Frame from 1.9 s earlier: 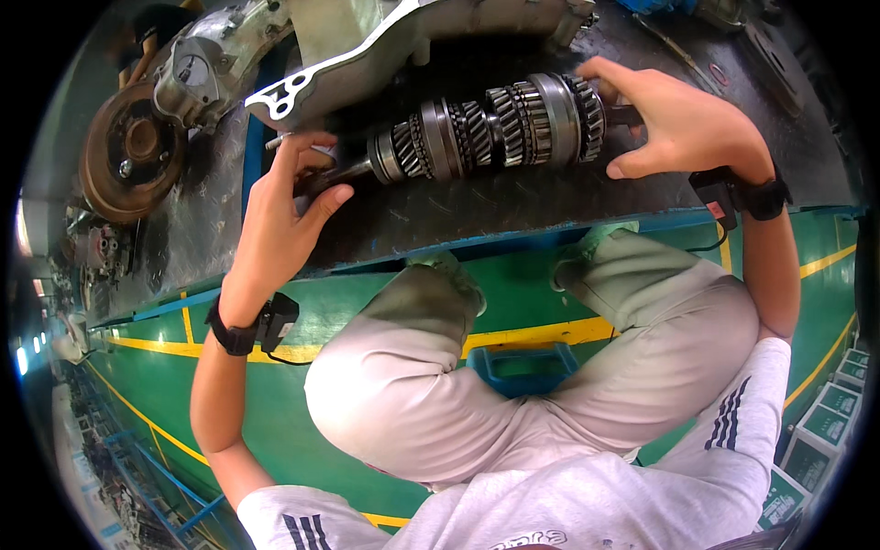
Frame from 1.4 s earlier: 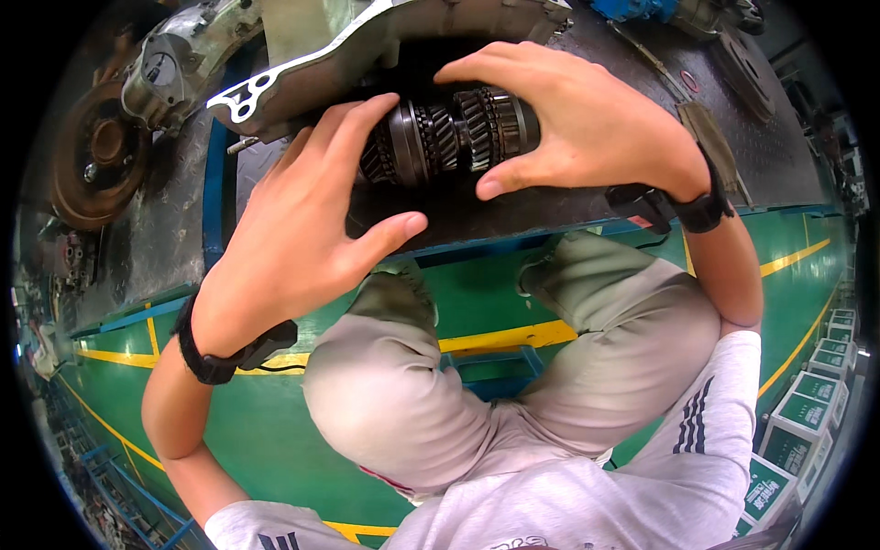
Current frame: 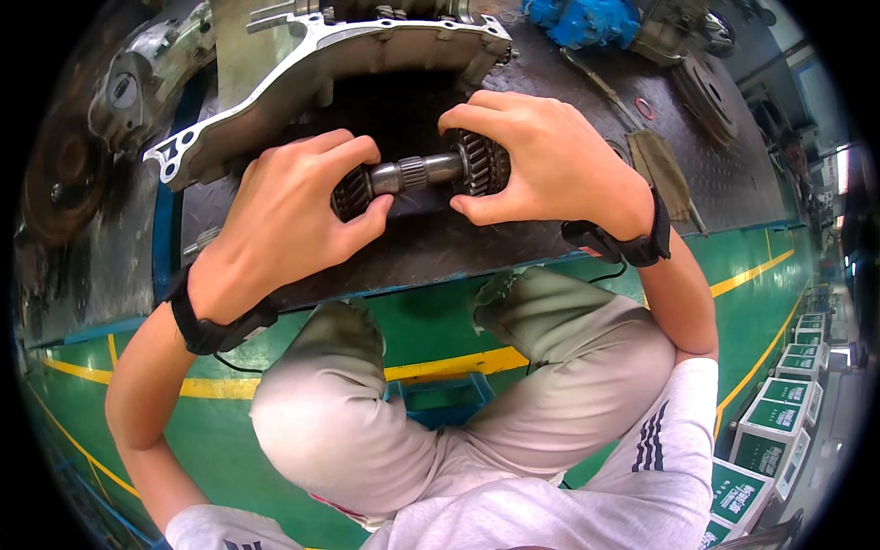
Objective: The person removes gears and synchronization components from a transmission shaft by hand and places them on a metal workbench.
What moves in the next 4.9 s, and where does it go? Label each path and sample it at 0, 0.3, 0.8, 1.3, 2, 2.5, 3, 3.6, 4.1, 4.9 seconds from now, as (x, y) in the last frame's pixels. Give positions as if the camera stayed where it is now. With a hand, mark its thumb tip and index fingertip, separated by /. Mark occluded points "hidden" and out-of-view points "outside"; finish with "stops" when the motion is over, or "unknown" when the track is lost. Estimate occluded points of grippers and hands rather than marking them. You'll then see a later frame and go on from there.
splined transmission shaft with gears: (401, 175) (336, 207) (291, 228) (294, 223) (302, 221) (306, 220) stops
large synchronizer sleeve and gear assembly: (500, 164) (500, 160) (539, 141) (564, 154) (571, 164) (578, 157) (595, 145) (596, 141) (593, 140) (587, 142)
small helical gear: (476, 162) (474, 159) (503, 132) (549, 118) (595, 139) (601, 139) (615, 130) (615, 129) (611, 129) (603, 132)
left hand: (366, 202)/(363, 165) (303, 238)/(295, 204) (238, 277)/(230, 240) (240, 269)/(231, 237) (238, 266)/(230, 233) (240, 269)/(235, 235) (240, 270)/(233, 236) (242, 268)/(231, 234) (239, 267)/(231, 233) (247, 267)/(236, 231)
right hand: (466, 197)/(458, 130) (467, 195)/(456, 128) (492, 167)/(485, 105) (532, 141)/(540, 90) (572, 191)/(568, 106) (581, 190)/(578, 115) (599, 167)/(586, 102) (605, 173)/(587, 104) (597, 170)/(572, 99) (593, 172)/(564, 117)

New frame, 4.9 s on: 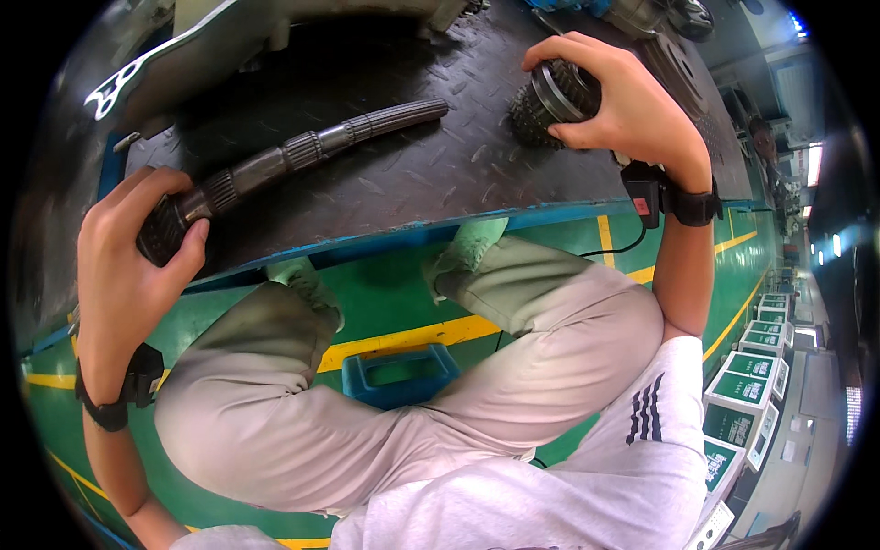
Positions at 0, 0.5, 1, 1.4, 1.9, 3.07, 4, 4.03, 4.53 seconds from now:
splined transmission shaft with gears: (256, 170) (252, 192) (258, 198) (259, 195) (252, 197) (258, 198) stops
large synchronizer sleeve and gear assembly: (558, 92) (433, 66) stops
thick helical gear: (532, 118) (528, 126) (528, 126) (543, 109) (541, 83) hidden (533, 42) stops
small helical gear: (576, 82) (448, 51) (453, 52) (447, 53) (447, 53) (448, 49) (507, 101) (503, 100) (534, 101)
left hand: (187, 226)/(176, 187) (186, 229)/(181, 182) (191, 243)/(187, 190) (189, 241)/(183, 194) (180, 245)/(175, 199) (194, 242)/(189, 194) stops
right hand: (563, 123)/(535, 66) (446, 94)/(406, 43) (456, 99)/(421, 29) (560, 141)/(537, 63) (541, 112)/(529, 57) (455, 79)/(448, 13) (510, 120)/(501, 51) (508, 108)/(500, 42) (432, 103)/(448, 42)

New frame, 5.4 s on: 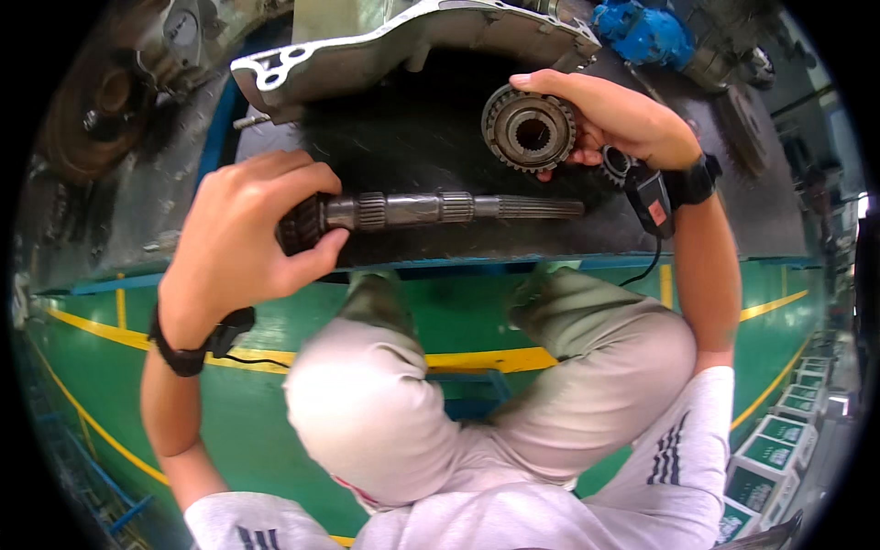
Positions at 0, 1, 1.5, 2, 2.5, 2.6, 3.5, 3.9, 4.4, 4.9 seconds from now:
splined transmission shaft with gears: (390, 210) (391, 210) (353, 218) (369, 201) (383, 196) (387, 181) (394, 206) (399, 205) (519, 175) (519, 175)
large synchronizer sleeve and gear assembly: (529, 128) (511, 120) (434, 129) (473, 119) (501, 119) (491, 99) (470, 125) (470, 124) (495, 102) (559, 155)
toothed synchronizer hub: hidden hidden hidden hidden hidden hidden hidden hidden (501, 92) (590, 148)
left hand: (316, 236)/(317, 192) (320, 232)/(320, 191) (325, 238)/(325, 195) (349, 228)/(338, 193) (359, 225)/(351, 189) (360, 216)/(355, 175) (320, 231)/(324, 191) (317, 231)/(321, 187) (349, 246)/(374, 165) (503, 212)/(586, 72)
right hand: (512, 79)/(521, 136) (515, 156)/(505, 81) (447, 168)/(435, 88) (489, 149)/(483, 78) (521, 144)/(497, 79) (518, 132)/(503, 55) (473, 153)/(458, 83) (495, 169)/(454, 77) (493, 148)/(493, 61) (547, 230)/(540, 79)

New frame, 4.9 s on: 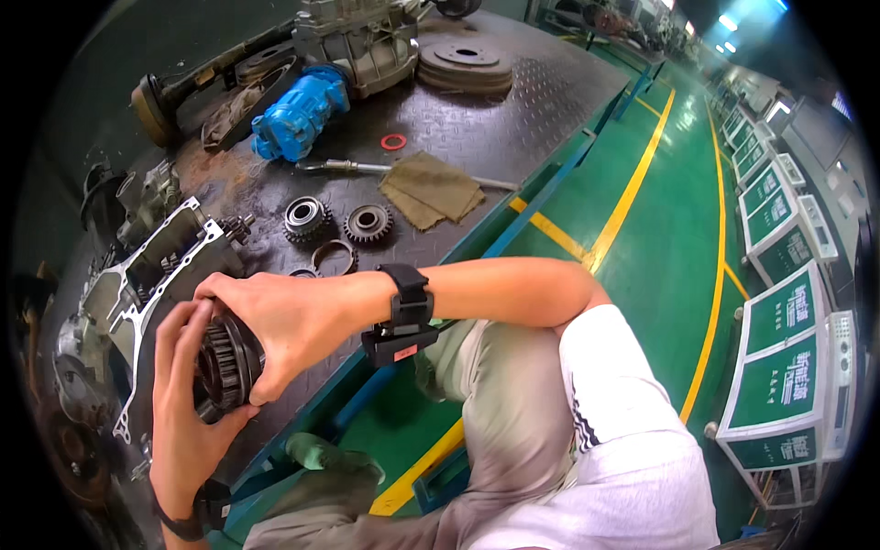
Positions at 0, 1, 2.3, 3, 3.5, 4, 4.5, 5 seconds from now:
splined transmission shaft with gears: (228, 387) (228, 387) (228, 387) (228, 387) (228, 387) (228, 387) (228, 387) (197, 409)
large synchronizer sleeve and gear assembly: (231, 360) (254, 357) (196, 313) (228, 328) (250, 317) (228, 332) stops
toothed synchronizer hub: (213, 366) (255, 371) (233, 291) (313, 280) stops
left hand: (246, 405)/(200, 303) (274, 417)/(216, 326) (214, 333)/(187, 267) (227, 352)/(211, 320) (241, 353)/(234, 318) (170, 355)/(167, 341) (141, 461)/(115, 440) (150, 465)/(142, 445)
right hand: (262, 402)/(206, 312) (254, 409)/(214, 322) (192, 255)/(184, 292) (234, 261)/(238, 241) (264, 313)/(247, 297) (233, 322)/(209, 303) (230, 386)/(219, 362) (234, 395)/(226, 377)

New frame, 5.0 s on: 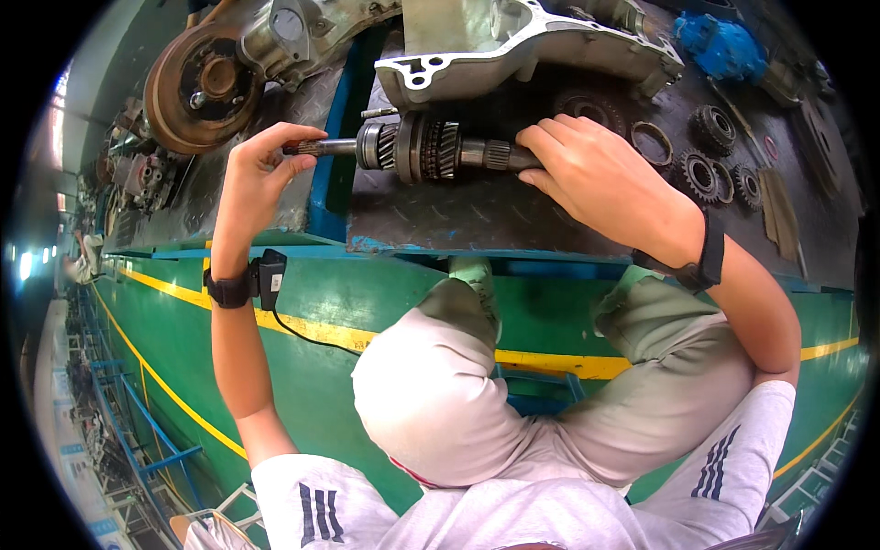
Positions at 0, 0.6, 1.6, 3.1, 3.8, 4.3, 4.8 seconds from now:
splined transmission shaft with gears: (495, 154) (635, 128) (794, 125) (675, 47) (594, 182) (575, 192) (563, 193)
right hand: (531, 178)/(544, 157) (524, 167)/(540, 137) (586, 105)/(631, 147) (589, 65)/(610, 109) (622, 202)/(624, 196) (611, 205)/(617, 199) (570, 186)/(609, 206)

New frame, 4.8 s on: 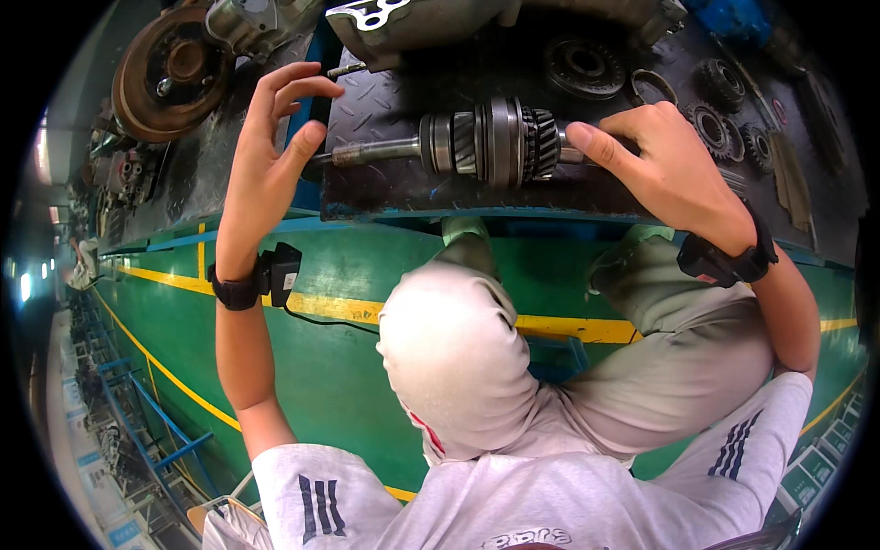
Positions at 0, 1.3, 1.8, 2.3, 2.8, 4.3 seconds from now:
left hand: (339, 137)/(324, 87) (344, 168)/(336, 133) (252, 133)/(285, 76) (350, 175)/(341, 121) (353, 172)/(349, 137) (350, 179)/(351, 134)

